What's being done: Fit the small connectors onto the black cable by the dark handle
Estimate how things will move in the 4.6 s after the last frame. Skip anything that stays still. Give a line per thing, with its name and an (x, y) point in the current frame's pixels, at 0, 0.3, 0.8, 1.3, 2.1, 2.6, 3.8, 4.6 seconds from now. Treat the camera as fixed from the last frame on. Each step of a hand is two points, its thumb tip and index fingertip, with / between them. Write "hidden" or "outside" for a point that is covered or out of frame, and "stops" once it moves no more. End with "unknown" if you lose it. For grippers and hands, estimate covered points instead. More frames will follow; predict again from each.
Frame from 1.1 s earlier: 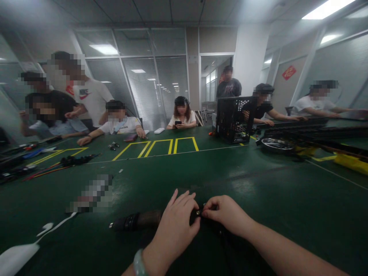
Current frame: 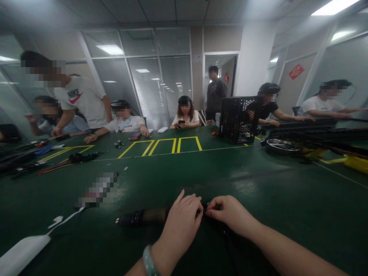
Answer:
dark electric screwdriver with black cable: (163, 216) (163, 217) (163, 216) (163, 216) (163, 216) (162, 216) (164, 215) (221, 195)
left hand: (198, 213)/(202, 213) (200, 217)/(204, 210) (198, 214)/(203, 213) (198, 214)/(202, 213) (197, 214)/(203, 213) (199, 215)/(202, 212) (199, 214)/(203, 213) (208, 221)/(215, 202)
right hand: (208, 214)/(208, 215) (208, 213)/(208, 214) (209, 214)/(208, 215) (208, 214)/(208, 215) (208, 213)/(208, 214) (209, 213)/(209, 215) (208, 212)/(209, 213) (267, 200)/(270, 205)

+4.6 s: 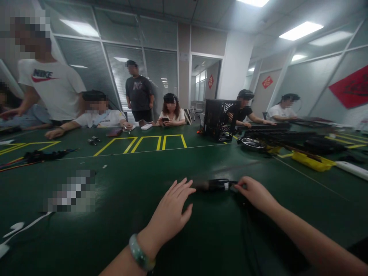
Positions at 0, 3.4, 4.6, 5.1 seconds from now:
dark electric screwdriver with black cable: (202, 186) (228, 195) (145, 221) (148, 219)
left hand: (190, 207)/(197, 190) (208, 221)/(203, 185) (186, 219)/(177, 202) (186, 219)/(180, 201)
right hand: (238, 186)/(240, 190) (244, 215)/(239, 200) (212, 230)/(202, 215) (225, 251)/(215, 240)

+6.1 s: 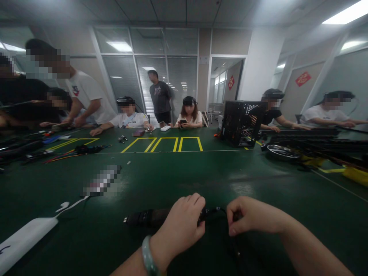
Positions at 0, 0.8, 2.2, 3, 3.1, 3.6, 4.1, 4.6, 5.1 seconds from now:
left hand: (203, 221)/(204, 210) (203, 220)/(203, 204) (201, 212)/(204, 209) (201, 214)/(205, 210) (201, 215)/(205, 210) (204, 215)/(206, 210) stops
right hand: (232, 238)/(230, 232) (222, 239)/(215, 235) (212, 210)/(214, 212) (215, 213)/(215, 215) (214, 213)/(215, 216) (214, 212)/(215, 216) (212, 215)/(212, 218) (210, 215)/(211, 218) (209, 213)/(210, 216)

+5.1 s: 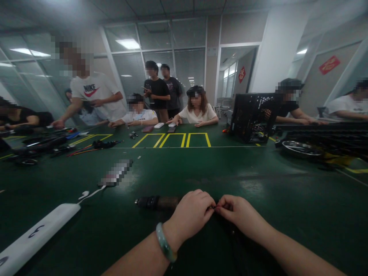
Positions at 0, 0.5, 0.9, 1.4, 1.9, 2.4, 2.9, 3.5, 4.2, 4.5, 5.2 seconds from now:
left hand: (213, 210)/(214, 209) (212, 212)/(213, 208) (212, 211)/(213, 208) (211, 211)/(212, 208) (212, 211)/(213, 208) (214, 211)/(213, 208) (212, 209)/(213, 206) (212, 208)/(211, 204) (211, 208)/(213, 202) (212, 208)/(213, 205) (212, 207)/(211, 202)

